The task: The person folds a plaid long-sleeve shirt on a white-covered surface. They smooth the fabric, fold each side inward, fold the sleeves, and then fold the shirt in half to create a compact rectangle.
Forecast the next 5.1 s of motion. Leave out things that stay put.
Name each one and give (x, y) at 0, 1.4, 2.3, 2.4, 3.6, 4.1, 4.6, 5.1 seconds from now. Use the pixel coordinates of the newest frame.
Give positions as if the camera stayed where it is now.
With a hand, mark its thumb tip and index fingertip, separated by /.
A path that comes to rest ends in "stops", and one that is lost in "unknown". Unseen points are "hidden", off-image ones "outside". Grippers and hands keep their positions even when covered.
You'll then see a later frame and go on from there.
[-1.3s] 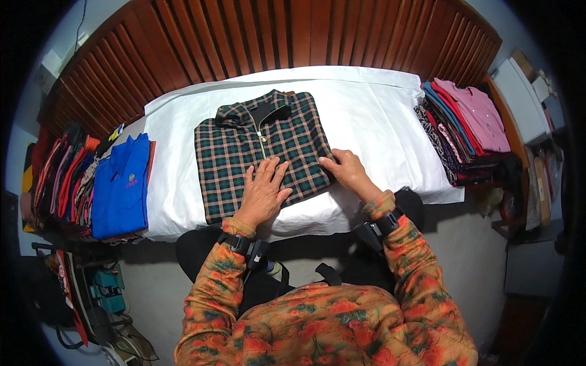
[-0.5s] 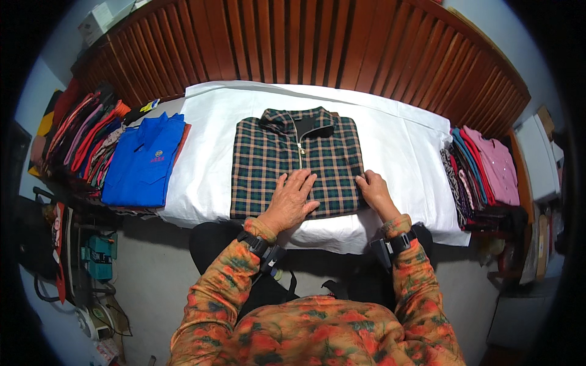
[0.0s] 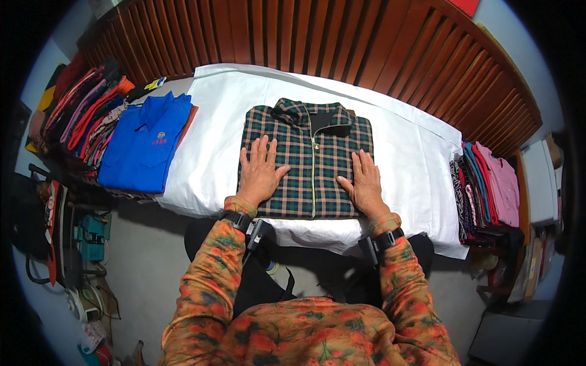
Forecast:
green plaid zip-up shirt: (308, 162) (308, 162) (308, 162) (308, 162) (308, 162) (328, 166) stops
left hand: (286, 167)/(274, 140) (303, 192)/(289, 161) unknown
right hand: (338, 178)/(354, 154) (351, 198)/(369, 173) (350, 192)/(366, 169) (349, 192)/(366, 169) (357, 168)/(367, 151) (322, 122)/(331, 115) (314, 142)/(310, 127) (359, 125)/(355, 112)

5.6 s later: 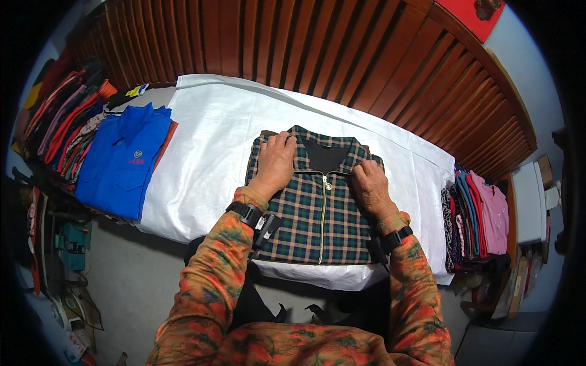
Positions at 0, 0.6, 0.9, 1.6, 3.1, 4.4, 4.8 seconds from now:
left hand: (286, 154)/(293, 137) (289, 152)/(289, 132) (286, 151)/(287, 131) (289, 158)/(303, 133) (296, 197)/(277, 160) (285, 203)/(293, 188) (279, 200)/(286, 189)
right hand: (355, 177)/(355, 173) (345, 168)/(349, 164) (355, 161)/(362, 140) (358, 199)/(358, 197) (330, 208)/(351, 177) (343, 223)/(343, 205) (356, 223)/(350, 205)

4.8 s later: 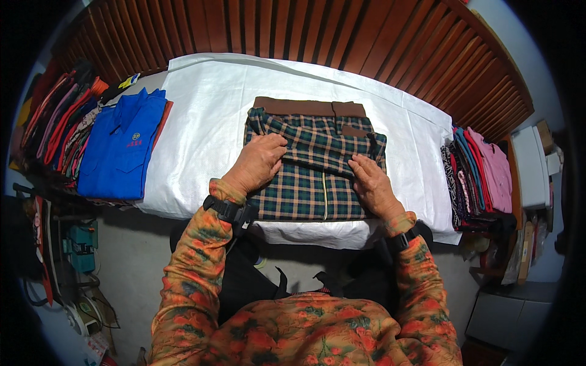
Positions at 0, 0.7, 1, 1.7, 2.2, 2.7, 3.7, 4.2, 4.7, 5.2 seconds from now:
left hand: (279, 161)/(284, 150) (281, 159)/(290, 153) (283, 159)/(289, 149) (278, 145)/(286, 139) (282, 112)/(280, 100) (266, 110)/(256, 99) (276, 118)/(276, 100) (286, 121)/(284, 100) (284, 130)/(275, 108) (286, 123)/(282, 101)
right hand: (358, 181)/(350, 162) (355, 176)/(350, 165) (354, 178)/(351, 164) (367, 158)/(363, 148) (356, 104)/(361, 103) (347, 105)/(353, 107) (290, 98)/(299, 107) (291, 106)/(295, 104) (288, 120)/(283, 101) (339, 117)/(335, 98)

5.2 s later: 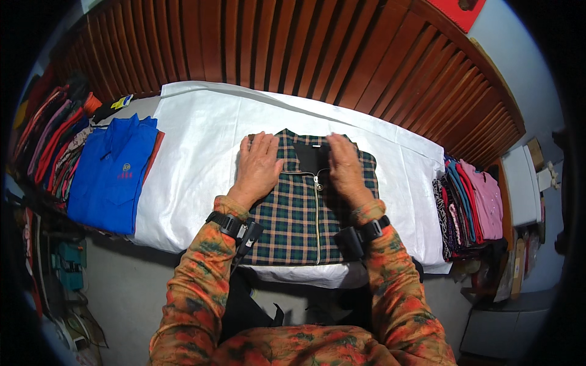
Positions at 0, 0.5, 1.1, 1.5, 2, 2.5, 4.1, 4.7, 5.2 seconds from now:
left hand: (280, 162)/(276, 140) (288, 174)/(282, 150) (253, 152)/(241, 145) (253, 150)/(239, 145) (250, 149)/(238, 144) (280, 171)/(270, 147) (280, 228)/(269, 195) (261, 231)/(254, 205) (298, 259)/(307, 229)
right hand: (333, 156)/(330, 136) (330, 155)/(337, 142) (359, 151)/(367, 148) (369, 156)/(371, 149) (366, 154)/(370, 142) (328, 169)/(338, 147) (342, 223)/(349, 199) (370, 230)/(375, 220) (370, 227)/(375, 226)

